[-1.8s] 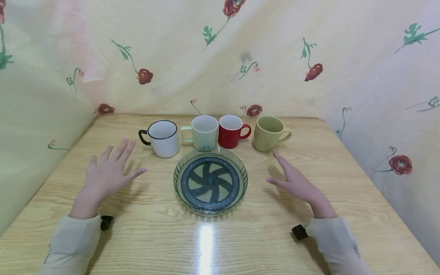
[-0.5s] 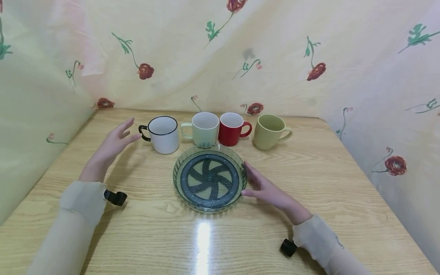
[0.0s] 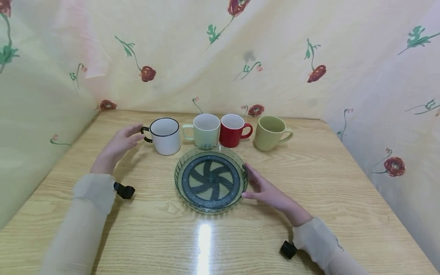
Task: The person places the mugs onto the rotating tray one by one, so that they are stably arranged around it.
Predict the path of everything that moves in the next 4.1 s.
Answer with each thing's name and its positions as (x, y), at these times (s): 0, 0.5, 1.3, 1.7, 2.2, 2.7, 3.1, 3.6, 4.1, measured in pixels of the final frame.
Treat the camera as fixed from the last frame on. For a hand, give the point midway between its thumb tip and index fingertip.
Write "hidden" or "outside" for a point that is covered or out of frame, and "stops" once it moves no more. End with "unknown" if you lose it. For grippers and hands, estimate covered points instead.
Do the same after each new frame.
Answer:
white mug with black rim: (166, 137) (165, 137) (164, 139) (164, 138) (167, 137) (172, 135) (178, 137) (187, 140) (195, 144)
left hand: (151, 129) (151, 133) (151, 137) (152, 138) (154, 136) (158, 134) (163, 135) (171, 137) (179, 140)

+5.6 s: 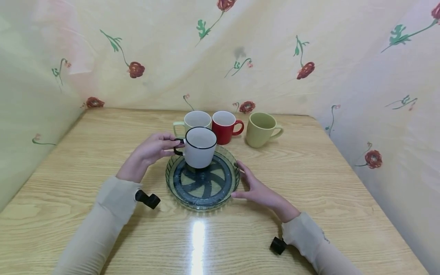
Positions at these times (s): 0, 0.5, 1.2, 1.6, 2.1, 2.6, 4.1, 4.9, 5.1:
left hand: (186, 144) (185, 144) (185, 143) (185, 140) (185, 139) (184, 138) (182, 126) (183, 122) (186, 124)

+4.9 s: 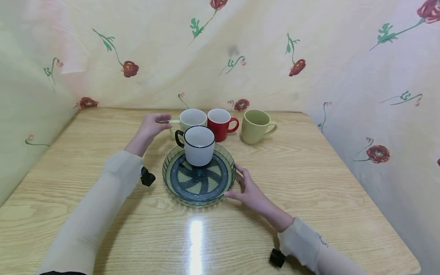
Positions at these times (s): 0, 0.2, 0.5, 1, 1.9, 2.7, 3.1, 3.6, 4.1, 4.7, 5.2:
pale mint green mug: (192, 119) (193, 119) (192, 119) (193, 119) (189, 119) (170, 118) (161, 121) (156, 131) (162, 141) (169, 150) (172, 155)
left hand: (178, 121) (181, 122) (182, 124) (181, 125) (177, 124) (156, 117) (146, 119) (139, 129) (144, 140) (150, 147) (153, 151)

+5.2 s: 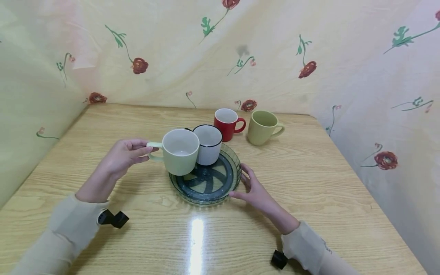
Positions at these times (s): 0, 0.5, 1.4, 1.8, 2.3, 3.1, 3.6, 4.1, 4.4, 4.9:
pale mint green mug: (180, 152) (182, 150) (185, 143) (185, 146) (187, 148) (188, 150) (190, 149) stops
left hand: (161, 148) (163, 146) (167, 141) (167, 144) (168, 146) (171, 150) (173, 150) (179, 152) stops

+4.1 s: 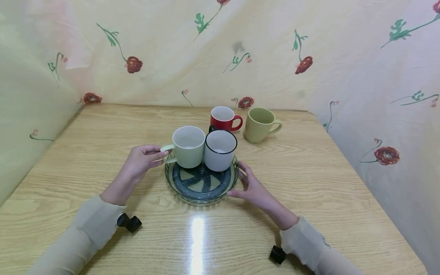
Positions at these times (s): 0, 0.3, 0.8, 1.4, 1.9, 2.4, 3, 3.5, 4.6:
left hand: (175, 152) (175, 152) (175, 153) (177, 155) (177, 156) (174, 155) (173, 158) (175, 164) (176, 166)

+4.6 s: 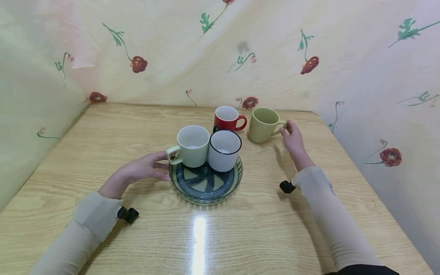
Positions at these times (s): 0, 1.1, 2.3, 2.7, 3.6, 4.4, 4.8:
olive green mug: (263, 125) (262, 127) (263, 128) (263, 135) (263, 147) (252, 157) (241, 164)
right hand: (293, 124) (286, 133) (284, 135) (287, 141) (293, 157) (284, 166) (274, 169)

